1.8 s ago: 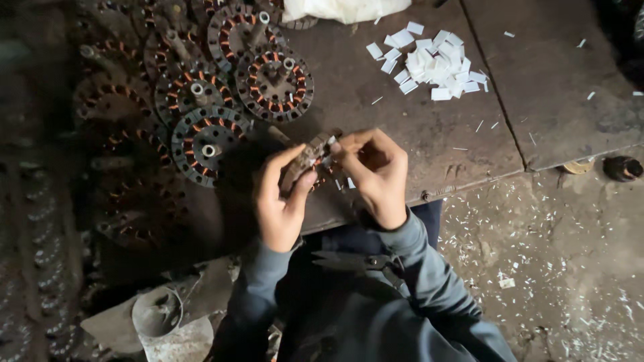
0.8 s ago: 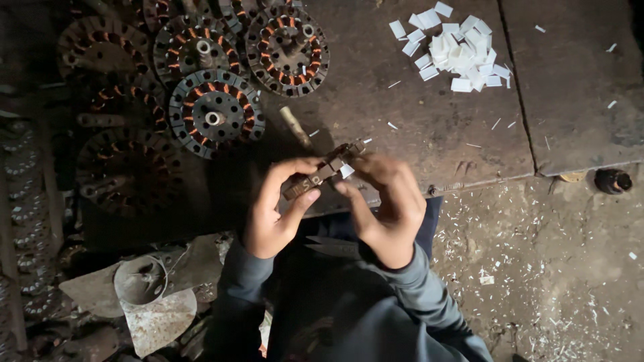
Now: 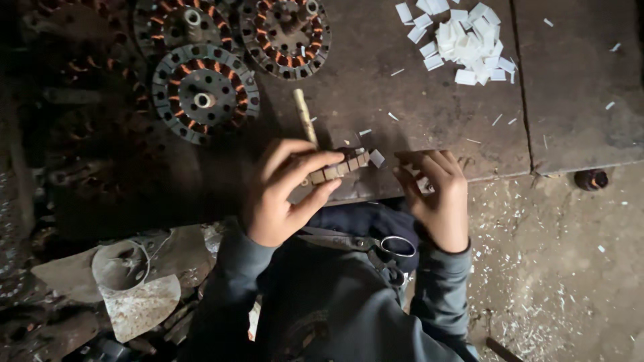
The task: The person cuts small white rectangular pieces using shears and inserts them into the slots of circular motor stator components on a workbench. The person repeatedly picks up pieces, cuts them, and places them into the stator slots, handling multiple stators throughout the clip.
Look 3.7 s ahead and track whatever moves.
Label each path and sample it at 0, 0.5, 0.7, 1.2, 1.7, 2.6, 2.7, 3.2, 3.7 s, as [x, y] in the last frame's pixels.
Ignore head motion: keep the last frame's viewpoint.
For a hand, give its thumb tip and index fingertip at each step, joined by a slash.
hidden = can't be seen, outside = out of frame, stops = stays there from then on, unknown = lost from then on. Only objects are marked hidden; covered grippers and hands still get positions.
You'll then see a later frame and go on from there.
copper-wound stator with shaft: [335, 168] [340, 170] [343, 162] [329, 152] [333, 165] [329, 165] [327, 167] [322, 164] [321, 164]
small white insulation piece: hidden [386, 157] [398, 151] [359, 127] [345, 140] [322, 173] [320, 175] [315, 171] [311, 174]
left hand: [334, 183]/[332, 157] [353, 164]/[361, 150] [368, 161]/[367, 136] [348, 134]/[347, 126] [337, 141]/[329, 141] [327, 181]/[331, 148] [326, 181]/[330, 149] [319, 177]/[321, 145] [315, 179]/[318, 148]
right hand: [395, 171]/[399, 155] [391, 162]/[395, 157] [405, 161]/[397, 155] [370, 136]/[369, 127] [344, 159]/[350, 134] [348, 174]/[353, 170] [350, 173]/[355, 167] [345, 163]/[358, 154] [333, 173]/[341, 167]

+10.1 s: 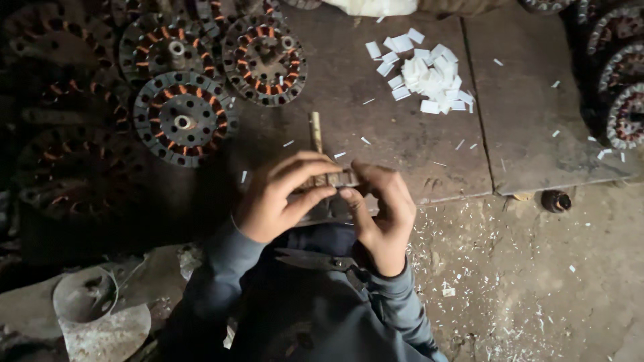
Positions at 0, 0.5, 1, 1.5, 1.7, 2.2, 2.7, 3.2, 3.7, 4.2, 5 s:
copper-wound stator with shaft: [330, 180] [309, 152] [277, 149] [282, 167] stops
large metal shears: [334, 263] [329, 262] [327, 259] [358, 290] [385, 291] [383, 303] [363, 259] [354, 272] [349, 263] [350, 255] [375, 246]
small white insulation piece: hidden hidden hidden hidden hidden [378, 164] [367, 210] [370, 221] [369, 217] [369, 209] hidden
left hand: [330, 190]/[334, 167] [322, 147]/[321, 111] [338, 167]/[351, 135] [433, 102]/[434, 95] [433, 111]/[433, 107] [385, 168]/[385, 164] [368, 218]/[366, 203] [373, 228]/[374, 218] [375, 227]/[376, 218] [367, 213]/[370, 206] [420, 135]/[418, 128]
right hand: [345, 194]/[363, 168] [360, 275]/[362, 262] [353, 278]/[351, 262] [381, 315]/[381, 297] [399, 326]/[399, 311] [394, 337]/[392, 321] [353, 299]/[346, 285] [335, 285]/[341, 283] [332, 271]/[339, 265] [332, 268]/[337, 264] [349, 259]/[351, 253]

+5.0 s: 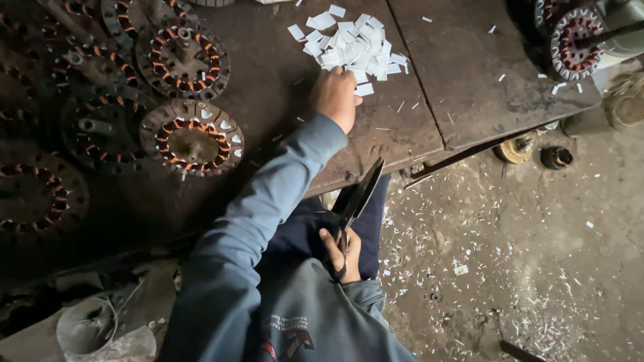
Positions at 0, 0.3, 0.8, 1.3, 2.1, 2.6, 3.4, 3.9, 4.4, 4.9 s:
large metal shears: [348, 216] [345, 215] [360, 216] [362, 217] [373, 233] [390, 225] [367, 234] [375, 236] [369, 237] [381, 232]
small white insulation piece: hidden hidden [357, 189] [357, 189] [373, 203] [331, 161] [277, 106] stops
left hand: [357, 96]/[352, 89] [358, 112]/[359, 109] [346, 196]/[350, 182] [349, 200]/[355, 184] [368, 206]/[372, 194] [316, 134]/[320, 126] [328, 193]/[327, 190] [334, 217]/[341, 209] [357, 84]/[364, 77] [358, 68]/[361, 68]
right hand: [323, 233]/[326, 228] [317, 238]/[327, 220] [332, 226]/[354, 202] [328, 235]/[349, 213] [355, 243]/[359, 234] [362, 238]/[369, 248] [344, 247]/[357, 255] [348, 252]/[357, 260] [345, 253]/[351, 260] [353, 248]/[356, 255]

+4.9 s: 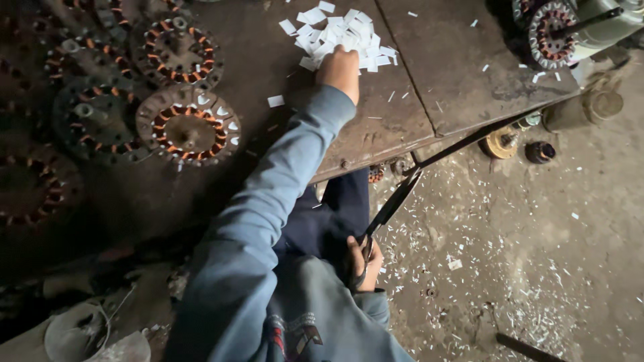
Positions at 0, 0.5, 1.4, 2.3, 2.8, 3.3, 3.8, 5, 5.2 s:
large metal shears: [378, 223] [381, 221] [366, 196] [373, 228] [375, 232] [390, 226] [398, 220] [397, 232] [393, 232]
small white insulation piece: hidden [379, 135] [362, 166] hidden hidden [275, 139] stops
small white insulation piece: hidden hidden hidden hidden hidden [402, 171] [426, 191] [287, 116] [269, 107]
left hand: [349, 64]/[352, 64] [377, 143]/[381, 125] [352, 165]/[357, 155] [294, 119]/[317, 98] [339, 74]/[343, 64] [399, 174]/[409, 159] [407, 195]/[420, 180] [311, 119]/[315, 120] [339, 105]/[344, 93]
right hand: [352, 240]/[356, 248] [345, 239]/[364, 227] [342, 209]/[352, 214] [356, 235]/[367, 249] [355, 245]/[357, 251] [358, 242]/[382, 237] [363, 226]/[387, 231] [366, 243]/[371, 255] [364, 245]/[369, 257]

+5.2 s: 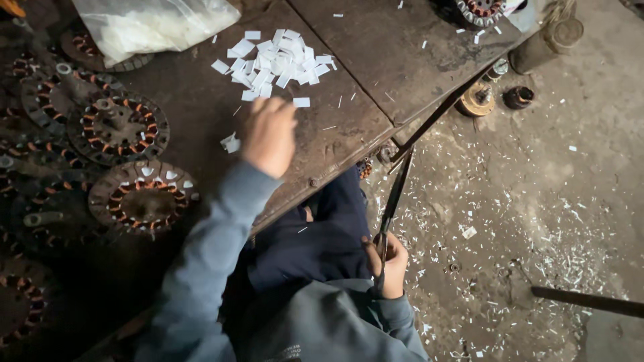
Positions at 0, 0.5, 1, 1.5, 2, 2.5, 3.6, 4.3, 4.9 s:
large metal shears: [388, 219] [384, 228] [349, 223] [342, 220] [347, 224] [359, 219] [531, 265] [493, 281] [422, 249]
small white insulation piece: hidden [299, 189] [309, 195] [306, 195] [298, 188] hidden [232, 176] stops
small white insulation piece: hidden hidden hidden hidden hidden hidden [301, 169] [306, 186] [313, 208]
left hand: [293, 122]/[294, 110] [304, 194]/[307, 172] [321, 199]/[324, 182] [321, 206]/[318, 187] [315, 195]/[313, 182] [256, 117]/[256, 121] [300, 186]/[299, 167] [301, 189]/[306, 183] [306, 215]/[306, 204]
right hand: [366, 240]/[374, 250] [364, 254]/[374, 265] [325, 255]/[341, 239] [318, 251]/[333, 241] [333, 245]/[345, 255] [341, 246]/[352, 258] outside/[386, 354] [367, 336]/[343, 316] [422, 310]/[392, 290]

